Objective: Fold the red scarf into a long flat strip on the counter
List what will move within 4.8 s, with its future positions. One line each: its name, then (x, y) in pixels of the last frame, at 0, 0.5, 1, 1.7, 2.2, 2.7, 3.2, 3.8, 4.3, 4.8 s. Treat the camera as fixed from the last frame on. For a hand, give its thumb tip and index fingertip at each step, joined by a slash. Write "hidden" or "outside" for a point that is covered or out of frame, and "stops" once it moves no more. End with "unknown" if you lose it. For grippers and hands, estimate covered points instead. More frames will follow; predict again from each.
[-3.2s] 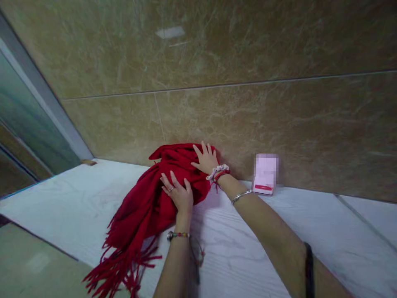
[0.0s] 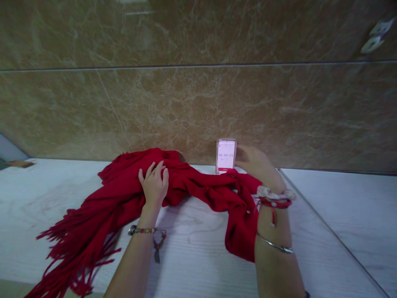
red fringed scarf: (177, 180) (174, 180) (174, 185) (166, 187) (132, 169) (140, 194) (139, 192) (138, 191) (127, 190) (141, 189)
left hand: (165, 170)/(164, 162) (156, 169)/(161, 168) (146, 171)/(151, 166) (134, 159)/(143, 159) outside (123, 160)/(126, 159) (120, 172)/(119, 159) (132, 194)/(125, 167) (118, 190)/(115, 168) (108, 190)/(113, 170)
right hand: (236, 164)/(234, 152) (266, 165)/(263, 164) (337, 153)/(335, 150) (200, 186)/(195, 183) (143, 56)/(136, 51) (151, 192)/(147, 162) (158, 159)/(152, 156) (142, 186)/(156, 158) (128, 181)/(141, 157) (188, 194)/(186, 181)

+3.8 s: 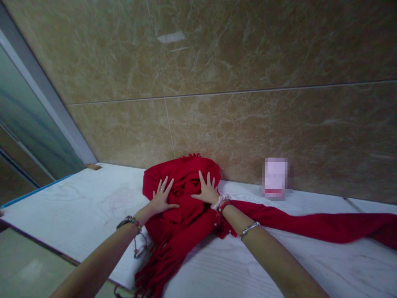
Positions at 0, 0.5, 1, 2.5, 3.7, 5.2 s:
red fringed scarf: (185, 203) (174, 200) (188, 201) (212, 204) (219, 213) (220, 214)
left hand: (179, 205)/(174, 178) (164, 198)/(163, 177) (159, 197)/(163, 179) (240, 203)/(239, 193) (268, 223)/(268, 212) (261, 220)/(263, 210)
right hand: (190, 198)/(200, 172) (176, 192)/(186, 170) (236, 214)/(231, 199) (293, 223)/(284, 209) (303, 217)/(295, 214) (308, 237)/(296, 224)

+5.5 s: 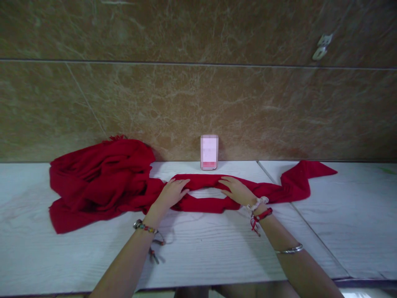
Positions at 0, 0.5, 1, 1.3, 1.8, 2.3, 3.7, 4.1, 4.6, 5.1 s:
red fringed scarf: (152, 192) (149, 192) (143, 187) (145, 189) (145, 190) (143, 189) (152, 193) (167, 191) (161, 185) (149, 184)
left hand: (187, 190)/(189, 181) (183, 179)/(185, 174) (173, 181)/(180, 176) (180, 189)/(185, 179) (178, 183)/(184, 179) (176, 179)/(178, 174) (195, 191)/(200, 178) (168, 168)/(166, 160) (146, 165)/(143, 158) (178, 185)/(183, 176)
right hand: (221, 190)/(216, 182) (227, 180)/(223, 182) (229, 183)/(226, 185) (226, 191)/(223, 193) (218, 191)/(214, 184) (212, 180)/(210, 180) (216, 175)/(214, 178) (223, 180)/(219, 179) (240, 178)/(235, 179) (239, 184)/(238, 175)

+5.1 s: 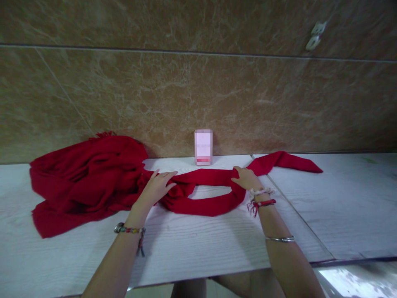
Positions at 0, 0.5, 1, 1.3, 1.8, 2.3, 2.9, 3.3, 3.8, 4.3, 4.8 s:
red fringed scarf: (141, 182) (157, 177) (147, 182) (148, 182) (140, 180) (140, 179) (145, 183) (142, 183) (141, 177) (152, 186) (143, 182)
left hand: (173, 181)/(177, 173) (147, 169)/(150, 162) (183, 185)/(188, 178) (184, 191)/(189, 184) (165, 174)/(170, 169) (165, 178)/(174, 168) (185, 189)/(186, 177) (175, 176)/(178, 171) (171, 182)/(176, 179) (195, 198)/(199, 186) (168, 175)/(173, 168)
right hand: (233, 178)/(233, 169) (265, 163)/(262, 156) (221, 173)/(221, 165) (224, 178)/(221, 173) (237, 161)/(232, 160) (238, 169)/(230, 166) (214, 177)/(213, 172) (225, 167)/(220, 167) (244, 180)/(237, 182) (214, 182)/(214, 172) (232, 167)/(228, 168)

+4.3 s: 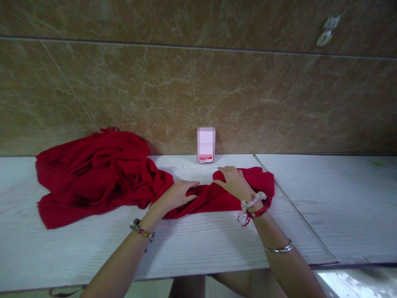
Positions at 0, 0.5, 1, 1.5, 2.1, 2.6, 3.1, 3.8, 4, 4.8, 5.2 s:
red fringed scarf: (154, 182) (145, 178) (164, 186) (151, 178) (154, 179) (172, 181) (180, 185) (152, 177) (154, 178) (153, 179) (151, 175)
left hand: (196, 195)/(200, 184) (170, 172)/(175, 165) (158, 164)/(160, 157) (187, 178)/(187, 163) (197, 178)/(204, 170) (170, 164)/(173, 161) (183, 168)/(183, 162) (181, 172)/(189, 172) (189, 180)/(194, 181) (192, 183)/(190, 170) (187, 183)/(184, 162)
right hand: (215, 180)/(216, 171) (235, 165)/(230, 167) (242, 173)/(236, 171) (211, 176)/(208, 170) (215, 174)/(211, 175) (248, 161)/(243, 161) (231, 170)/(226, 165) (235, 173)/(229, 172) (238, 174)/(232, 175) (203, 188)/(201, 175) (216, 179)/(213, 181)

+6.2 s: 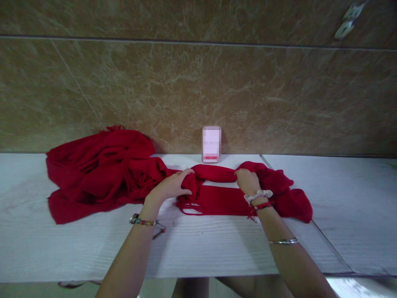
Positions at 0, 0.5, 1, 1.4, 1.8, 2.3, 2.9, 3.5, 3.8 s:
red fringed scarf: (158, 172) (157, 173) (152, 171) (153, 173) (162, 177) (183, 177) (182, 176) (164, 176) (163, 175)
left hand: (188, 193)/(193, 173) (182, 179)/(189, 172) (173, 179)/(183, 168) (177, 176)/(185, 170) (198, 180)/(204, 176) (180, 174)/(178, 162) (171, 173)/(174, 161) (186, 177)/(191, 165) (189, 185)/(190, 166)
right hand: (240, 177)/(235, 178) (209, 183)/(206, 173) (238, 175)/(232, 176) (242, 172)/(237, 169) (216, 182)/(211, 179) (242, 176)/(235, 178) (223, 176)/(219, 173) (224, 178)/(220, 177) (231, 168)/(227, 166)

